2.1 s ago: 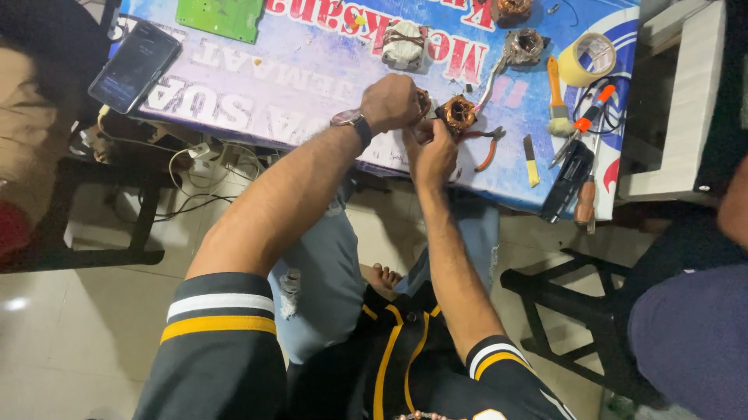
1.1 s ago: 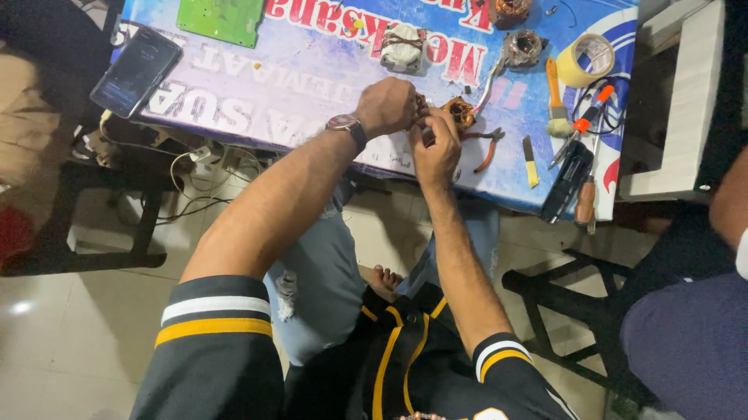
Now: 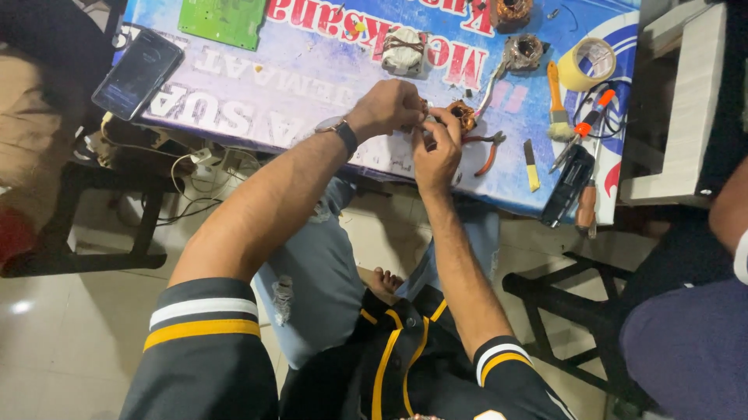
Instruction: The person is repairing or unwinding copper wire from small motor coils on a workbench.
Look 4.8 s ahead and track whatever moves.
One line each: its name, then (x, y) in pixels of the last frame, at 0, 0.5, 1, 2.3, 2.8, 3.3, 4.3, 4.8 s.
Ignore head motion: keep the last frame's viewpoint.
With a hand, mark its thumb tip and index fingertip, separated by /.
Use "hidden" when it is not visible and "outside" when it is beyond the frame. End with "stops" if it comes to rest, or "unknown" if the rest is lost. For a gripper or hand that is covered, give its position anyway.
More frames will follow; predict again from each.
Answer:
left hand: (421, 117)/(419, 114) (413, 98)/(408, 104) (421, 116)/(414, 120) (419, 121)/(419, 123) (419, 124)/(423, 123) (422, 121)/(417, 120) (418, 121)/(416, 126) (419, 110)/(412, 118)

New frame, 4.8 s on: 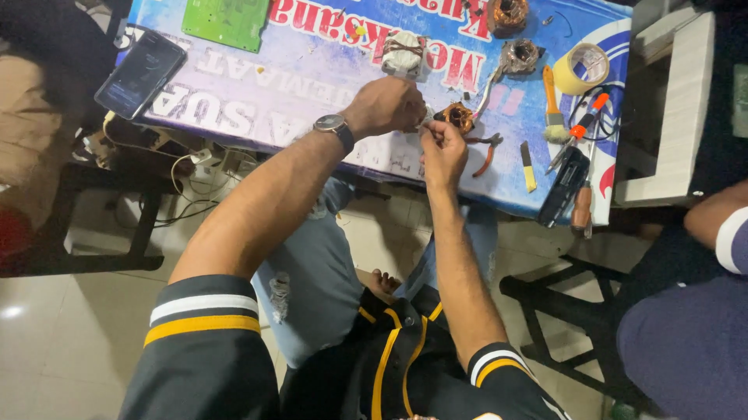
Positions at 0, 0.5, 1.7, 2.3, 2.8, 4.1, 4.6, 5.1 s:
orange-handled cutting pliers: (487, 148) (487, 148) (487, 148) (487, 148) (487, 148) (410, 217) (382, 148) (382, 146)
left hand: (418, 112)/(411, 119) (423, 118)/(418, 120) (410, 129)/(406, 126) (385, 112)/(385, 112) (390, 111)/(398, 106) (398, 102)/(382, 108) stops
right hand: (425, 130)/(424, 125) (414, 120)/(414, 120) (432, 120)/(425, 127) (460, 153)/(460, 154) (487, 161)/(490, 167) (411, 206)/(402, 198) (383, 145)/(374, 136) (385, 137)/(376, 128)

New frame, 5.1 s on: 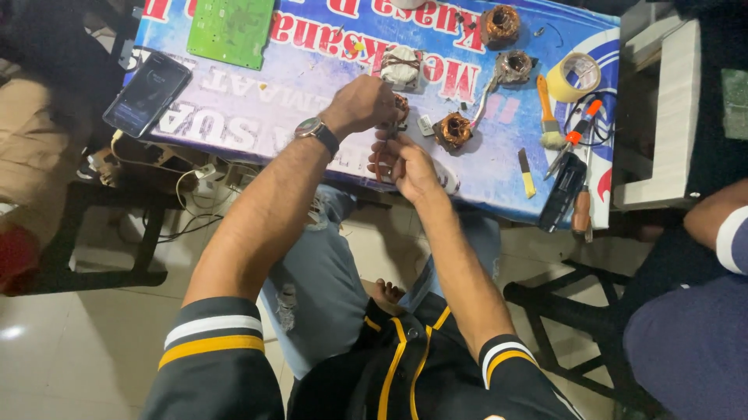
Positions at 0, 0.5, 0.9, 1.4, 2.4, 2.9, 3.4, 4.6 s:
small motor stator with copper windings: (399, 111) (398, 111) (400, 112) (394, 111) (400, 112) (404, 112) (407, 109) (416, 135)
orange-handled cutting pliers: (386, 152) (386, 152) (389, 150) (420, 198) (486, 156) (487, 155) (489, 156) (486, 164)
left hand: (400, 108)/(384, 118) (401, 110)/(382, 119) (407, 108)/(389, 120) (401, 83)/(385, 96) (386, 125)/(390, 118) (397, 120)/(392, 122) (408, 117)/(403, 117) (413, 136)/(405, 135)
right hand: (388, 143)/(379, 135) (387, 138)/(380, 140) (384, 124)/(390, 144) (418, 185)/(410, 184) (482, 158)/(492, 144) (482, 160)/(492, 147) (485, 161)/(494, 148) (431, 233)/(440, 234)

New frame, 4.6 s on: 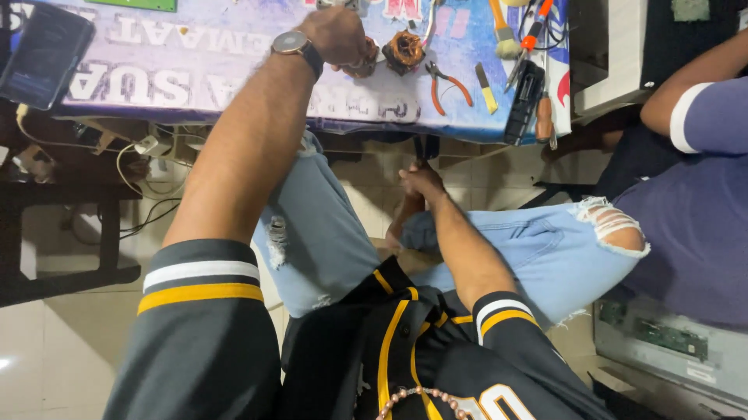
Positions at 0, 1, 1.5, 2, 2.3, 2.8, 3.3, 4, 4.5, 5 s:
bunch of thin copper wire: hidden hidden (457, 126) (482, 143) (495, 180) (487, 118) (499, 113) (479, 89) (465, 107) (469, 118)
left hand: (360, 60)/(351, 62) (391, 39)/(379, 32) (432, 135)/(415, 125) (408, 160)/(424, 149) (451, 135)/(461, 136) (485, 102)/(482, 111) (469, 65)/(466, 74) (471, 37)/(461, 55) (462, 81)/(463, 59) (472, 100)/(468, 92)
right hand: (400, 170)/(409, 170) (451, 154)/(444, 151) (465, 126)/(461, 121) (573, 112)/(578, 101) (689, 136)/(699, 78) (503, 139)/(514, 109) (505, 132)/(506, 136) (507, 100)/(487, 94) (465, 108)/(462, 108) (467, 110)/(461, 112)

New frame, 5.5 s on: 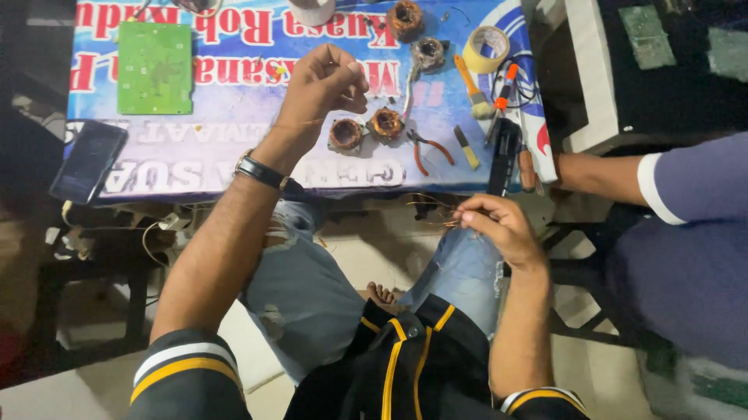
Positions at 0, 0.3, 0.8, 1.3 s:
bunch of thin copper wire: (446, 215) (483, 218) (568, 250) (566, 262)
left hand: (359, 66)/(352, 71) (338, 58)/(333, 66) (305, 41)/(301, 51) (298, 39)/(295, 47)
right hand: (463, 217)/(457, 213) (536, 227)/(512, 236) (590, 236)/(577, 247) (613, 251)/(628, 223)

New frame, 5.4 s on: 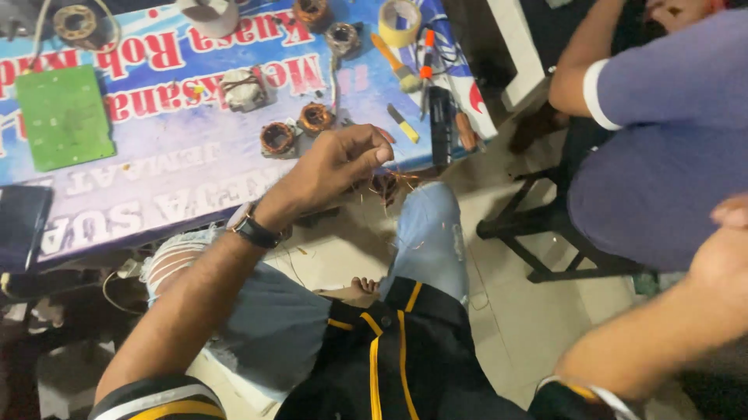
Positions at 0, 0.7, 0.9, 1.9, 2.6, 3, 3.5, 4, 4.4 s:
bunch of thin copper wire: (395, 181) (374, 166) (365, 166) (366, 161) (341, 150) (362, 160) (348, 150) (343, 156) (343, 163)
left hand: (389, 152)/(377, 168) (369, 144)/(367, 145) (362, 143)/(361, 145) (361, 157)/(363, 150) (337, 136)/(339, 130) (310, 148)/(314, 141) (339, 131)/(340, 117) (342, 146)/(344, 139) (348, 151)/(347, 147)
right hand: (739, 213)/(721, 221) (415, 171)/(408, 157) (395, 163)/(394, 156) (380, 146)/(377, 144) (345, 131)/(343, 133) (382, 103)/(380, 106) (366, 111)/(368, 116) (347, 126)/(341, 121) (353, 140)/(345, 141)

